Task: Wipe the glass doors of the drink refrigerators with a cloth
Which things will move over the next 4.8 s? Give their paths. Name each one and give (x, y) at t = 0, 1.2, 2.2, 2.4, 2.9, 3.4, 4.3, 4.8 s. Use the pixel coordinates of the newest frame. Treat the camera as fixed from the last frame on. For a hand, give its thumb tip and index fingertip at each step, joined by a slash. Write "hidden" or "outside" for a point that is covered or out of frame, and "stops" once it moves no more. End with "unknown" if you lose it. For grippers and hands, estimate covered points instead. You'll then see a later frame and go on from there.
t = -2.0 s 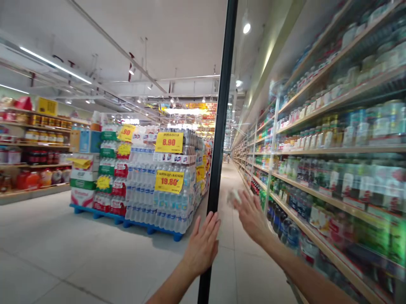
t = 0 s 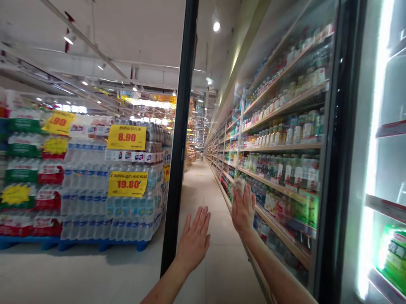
white cloth: (239, 187) (278, 214) (251, 164) (247, 151) (216, 129) (192, 134) (309, 134) (270, 136)
left hand: (210, 237)/(210, 217) (238, 229)/(243, 215) (216, 199)/(216, 181) (209, 195)/(209, 175) (197, 174)/(194, 153) (192, 157)/(188, 137) (217, 153)/(212, 135) (216, 160)/(212, 142)
right hand: (237, 213)/(236, 201) (273, 216)/(275, 203) (254, 179)/(252, 166) (241, 170)/(238, 157) (216, 149)/(210, 138) (202, 141)/(194, 131) (299, 140)/(302, 131) (271, 150)/(270, 139)

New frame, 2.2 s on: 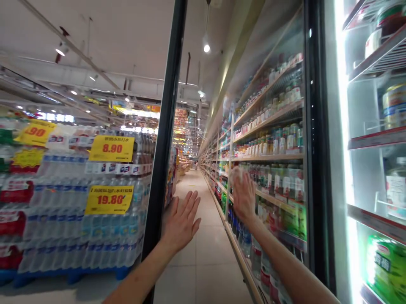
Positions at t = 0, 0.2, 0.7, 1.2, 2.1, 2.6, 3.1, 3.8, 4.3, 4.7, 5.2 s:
white cloth: (237, 177) (232, 163) (200, 141) (176, 147) (290, 146) (255, 148) (210, 188) (160, 258) (186, 218) (198, 208) (221, 202)
left hand: (201, 215)/(201, 196) (193, 212)/(192, 191) (178, 190)/(174, 168) (173, 172)/(168, 151) (201, 166)/(196, 148) (200, 174)/(196, 155) (189, 216)/(188, 194) (150, 264)/(154, 238) (157, 270)/(160, 245) (175, 268)/(179, 243) (194, 248)/(195, 225)
right hand: (240, 192)/(238, 178) (227, 183)/(223, 170) (200, 162)/(194, 150) (186, 154)/(178, 144) (281, 152)/(284, 143) (256, 162)/(255, 151) (216, 192)/(207, 182) (176, 249)/(161, 246) (196, 234)/(184, 224) (207, 230)/(196, 220) (223, 225)/(217, 210)

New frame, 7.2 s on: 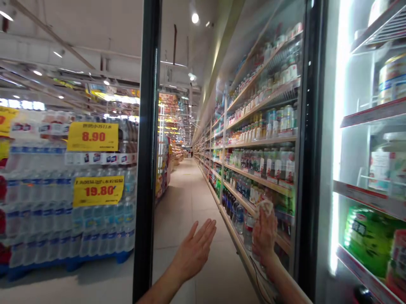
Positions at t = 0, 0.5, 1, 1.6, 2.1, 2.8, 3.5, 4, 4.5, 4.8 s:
white cloth: (265, 208) (200, 190) (160, 246) (234, 193) (263, 174) (232, 161) (195, 153) (163, 177) (243, 133) (270, 132)
left hand: (207, 245)/(216, 229) (167, 248)/(169, 227) (150, 262)/(154, 238) (192, 231)/(195, 211) (205, 209)/(204, 190) (192, 180)/(188, 159) (179, 183)/(175, 160) (152, 178)/(143, 153) (182, 182)/(179, 160) (188, 172)/(185, 152)
right hand: (258, 219)/(262, 207) (201, 216)/(194, 204) (172, 240)/(160, 234) (230, 206)/(228, 194) (257, 187)/(258, 174) (245, 168)/(242, 156) (207, 163)/(200, 151) (178, 178)/(166, 170) (230, 155)/(229, 140) (248, 151)/(248, 139)

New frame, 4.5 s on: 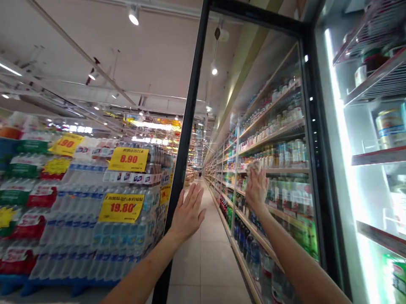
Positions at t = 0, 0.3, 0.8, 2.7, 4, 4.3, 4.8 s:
white cloth: (255, 168) (278, 168) (236, 173) (244, 145) (214, 110) (213, 81) (203, 78)
left hand: (205, 209)/(204, 190) (209, 200)/(207, 182) (210, 193)/(207, 176) (206, 175)/(204, 165) (206, 125)/(209, 115) (205, 109)/(207, 100) (202, 106)/(205, 98)
right hand: (244, 186)/(243, 173) (260, 184)/(260, 173) (242, 180)/(240, 169) (249, 148)/(248, 142) (221, 111)/(214, 106) (216, 88)/(211, 83) (207, 84)/(201, 79)

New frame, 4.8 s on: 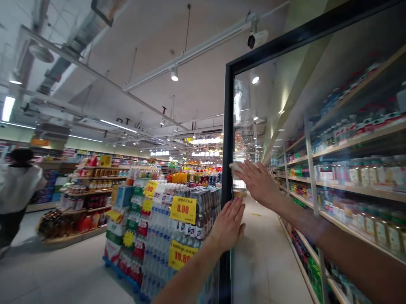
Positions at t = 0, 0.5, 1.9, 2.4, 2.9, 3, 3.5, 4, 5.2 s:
white cloth: (237, 169) outside (266, 173) (264, 171) (313, 191) (343, 213) (260, 189) (296, 228) (277, 217)
left hand: (243, 225)/(245, 205) (261, 205)/(255, 185) (276, 181)/(274, 168) (283, 181)/(278, 169) (304, 204)/(311, 190) (315, 215)/(327, 203) (279, 212)/(283, 197) (287, 235)/(296, 219) (284, 240)/(295, 226)
right hand: (246, 179)/(235, 171) (399, 146)/outside unknown

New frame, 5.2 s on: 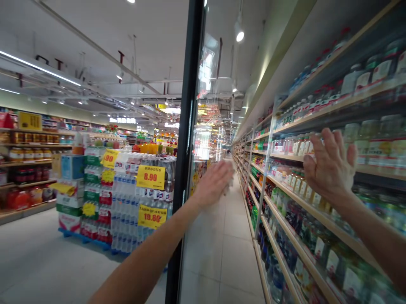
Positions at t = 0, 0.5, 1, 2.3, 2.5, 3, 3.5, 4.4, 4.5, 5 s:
white cloth: (228, 171) (254, 195) (221, 154) (219, 152) (235, 177) (239, 197) (221, 158) (269, 173) (346, 180) (405, 190)
left hand: (230, 189)/(241, 176) (235, 191)/(245, 178) (240, 179)/(245, 164) (234, 176)/(237, 161) (232, 189)/(241, 177) (227, 199)/(237, 188) (234, 180)/(240, 164) (227, 188)/(223, 168) (230, 188)/(225, 168) (233, 188)/(225, 168)
right hand: (305, 155)/(312, 135) (298, 167)/(309, 145) (295, 171)/(306, 149) (299, 171)/(309, 150) (299, 171)/(308, 151) (300, 171)/(309, 151) (311, 176)/(317, 153) (275, 187)/(271, 174) (329, 190)/(326, 176) (361, 192)/(373, 171)

